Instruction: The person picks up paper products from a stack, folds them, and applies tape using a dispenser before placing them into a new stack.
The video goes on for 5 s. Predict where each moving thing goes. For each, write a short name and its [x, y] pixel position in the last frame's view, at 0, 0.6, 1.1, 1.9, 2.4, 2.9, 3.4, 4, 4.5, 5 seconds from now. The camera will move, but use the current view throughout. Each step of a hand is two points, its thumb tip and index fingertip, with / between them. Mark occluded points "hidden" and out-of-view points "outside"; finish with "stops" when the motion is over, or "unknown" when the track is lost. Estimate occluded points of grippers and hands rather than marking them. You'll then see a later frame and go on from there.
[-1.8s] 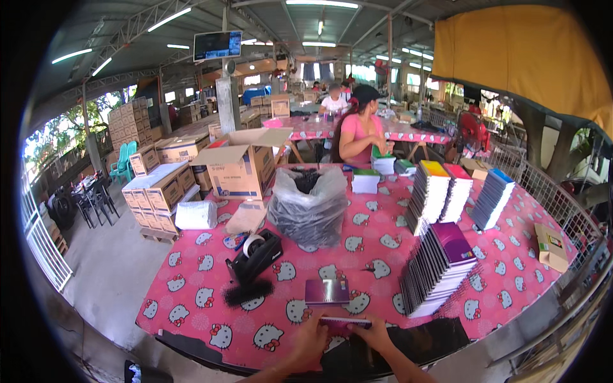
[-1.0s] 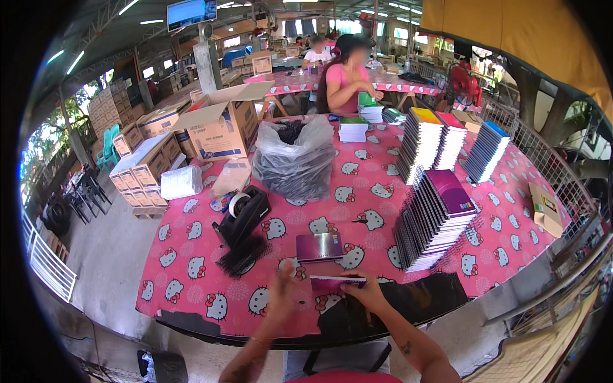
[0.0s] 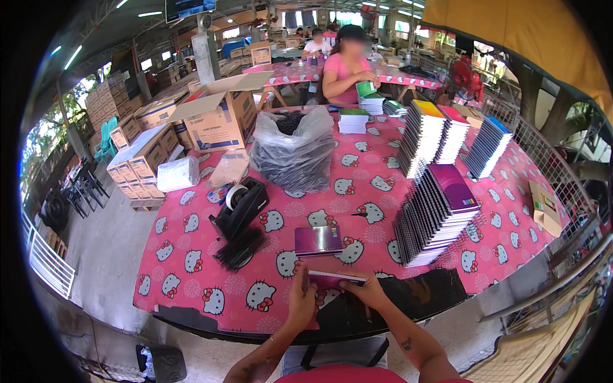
purple notebook: [335, 281] [336, 280] [338, 280] [346, 251] [276, 375] [336, 262] [340, 264] [339, 274] stops
black spiral binding coil: [306, 279] [294, 276] [299, 275] [292, 271] [290, 274] [283, 264] [293, 258] [320, 262] [324, 263] hidden
left hand: [318, 287]/[315, 271] [299, 277]/[300, 269] [305, 280]/[304, 272] [297, 273]/[296, 267] [296, 276]/[296, 270] [289, 269]/[288, 261] [302, 257]/[301, 253] [324, 274]/[316, 248] [334, 281]/[315, 247] [342, 285]/[323, 250]
right hand: [341, 285]/[336, 275] [342, 285]/[338, 275] [342, 285]/[339, 275] [350, 263]/[348, 250] outside [344, 268]/[340, 252] [347, 268]/[344, 255] [345, 277]/[341, 266] [342, 278]/[338, 265] [337, 280]/[333, 268]

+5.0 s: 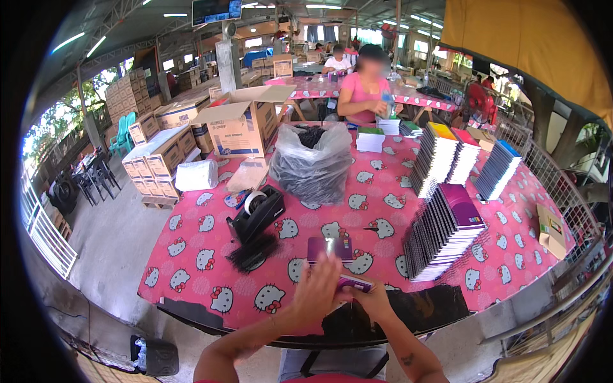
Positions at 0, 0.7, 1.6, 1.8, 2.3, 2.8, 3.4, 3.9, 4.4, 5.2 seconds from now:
purple notebook: [351, 285] [346, 290] [349, 285] [348, 283] [350, 276] [358, 279] [358, 281] [355, 286] [358, 289] [463, 205]
left hand: [349, 293]/[334, 258] [335, 300]/[332, 280] [347, 302]/[342, 271] [353, 296]/[342, 258] [352, 305]/[352, 274] [354, 294]/[355, 271] [355, 283]/[358, 270] [356, 283]/[358, 276] [354, 286]/[357, 279] [459, 182]/[451, 182]
right hand: [345, 289]/[342, 277] [343, 295]/[339, 283] [343, 288]/[341, 277] [342, 285]/[340, 271] [346, 283]/[345, 271] [346, 282]/[343, 277] [347, 286]/[345, 274] [369, 282]/[364, 278] [367, 281]/[370, 277] [479, 207]/[484, 202]

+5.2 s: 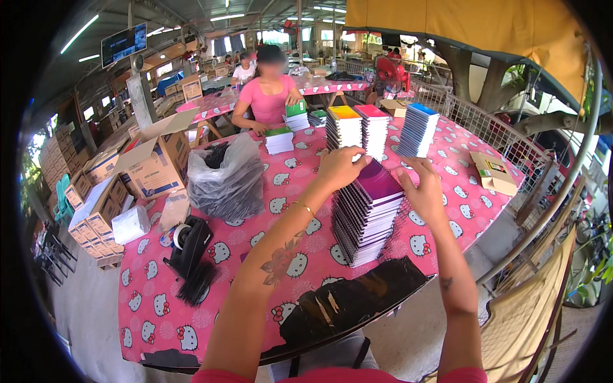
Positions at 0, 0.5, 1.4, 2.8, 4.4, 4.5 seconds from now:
purple notebook: hidden hidden [285, 291] [292, 292] [297, 294] [297, 294]
left hand: [368, 158]/[361, 160] [336, 178]/[333, 166] [275, 297]/[276, 283] [276, 296]/[266, 281] [273, 295]/[270, 285] [273, 295]/[271, 286]
right hand: [393, 177]/[398, 170] [364, 190]/[367, 184] [298, 289]/[299, 268] [309, 294]/[303, 285] [310, 298]/[305, 290] [310, 298]/[305, 290]

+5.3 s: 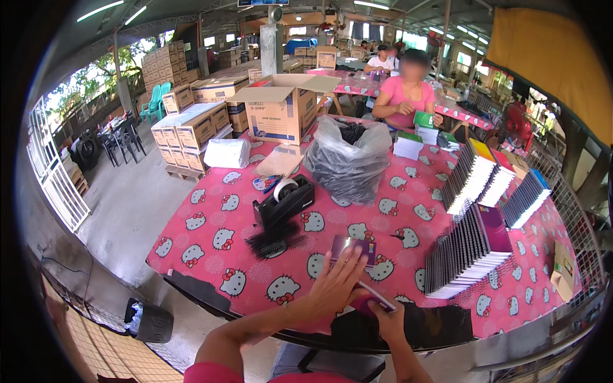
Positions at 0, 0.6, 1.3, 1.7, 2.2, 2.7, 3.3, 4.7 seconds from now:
purple notebook: [372, 300] [368, 294] [373, 296] [358, 289] [381, 299] [382, 301] [383, 301] [491, 228]
left hand: [365, 300]/[363, 267] [366, 316]/[366, 281] [374, 316]/[380, 283] [372, 319]/[381, 293] [382, 300]/[387, 289] [385, 301]/[388, 294] [380, 298]/[384, 291] [355, 270]/[362, 261]
right hand: [375, 301]/[375, 292] [368, 300]/[368, 292] [367, 298]/[367, 286] [367, 298]/[368, 287] [384, 303]/[386, 293] [395, 302]/[394, 297] [399, 297]/[403, 294] [384, 281]/[395, 263]

